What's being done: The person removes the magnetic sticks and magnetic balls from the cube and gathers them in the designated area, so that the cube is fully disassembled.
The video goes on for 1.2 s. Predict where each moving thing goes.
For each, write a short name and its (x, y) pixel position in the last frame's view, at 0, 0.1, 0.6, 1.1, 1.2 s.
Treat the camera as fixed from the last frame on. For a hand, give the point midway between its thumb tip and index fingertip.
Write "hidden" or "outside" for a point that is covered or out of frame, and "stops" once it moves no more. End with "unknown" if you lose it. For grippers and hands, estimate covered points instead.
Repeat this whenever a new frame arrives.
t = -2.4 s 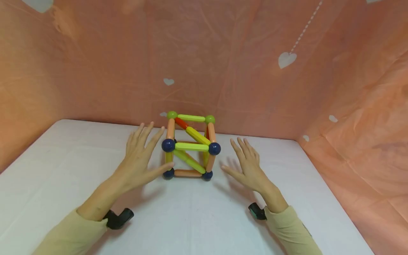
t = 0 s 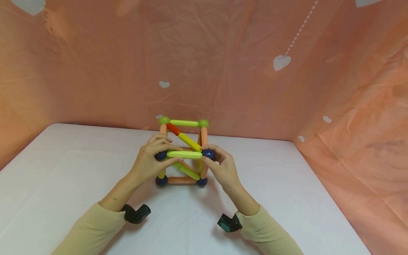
dark blue magnetic ball: (208, 155) (213, 158) (215, 161) (219, 159) (221, 157)
left hand: (179, 157) (179, 157) (180, 158) (173, 155) (169, 155)
right hand: (199, 154) (200, 154) (203, 161) (207, 158) (209, 157)

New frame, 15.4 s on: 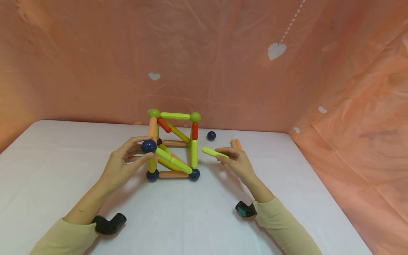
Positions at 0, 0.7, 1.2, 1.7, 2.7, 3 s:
lime green magnetic stick: (215, 154) (234, 148) (243, 145) (248, 146) hidden hidden
right hand: (214, 154) (234, 148) (244, 146) (249, 146) (235, 143) (221, 142)

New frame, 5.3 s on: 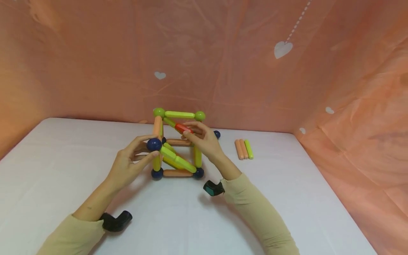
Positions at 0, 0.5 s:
short red magnetic stick: (184, 130) (215, 138)
right hand: (181, 129) (212, 138)

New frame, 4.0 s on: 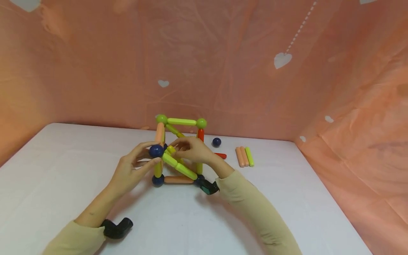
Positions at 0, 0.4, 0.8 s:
yellow magnetic stick: (178, 159) (185, 151) hidden
right hand: (170, 151) (180, 144) unknown

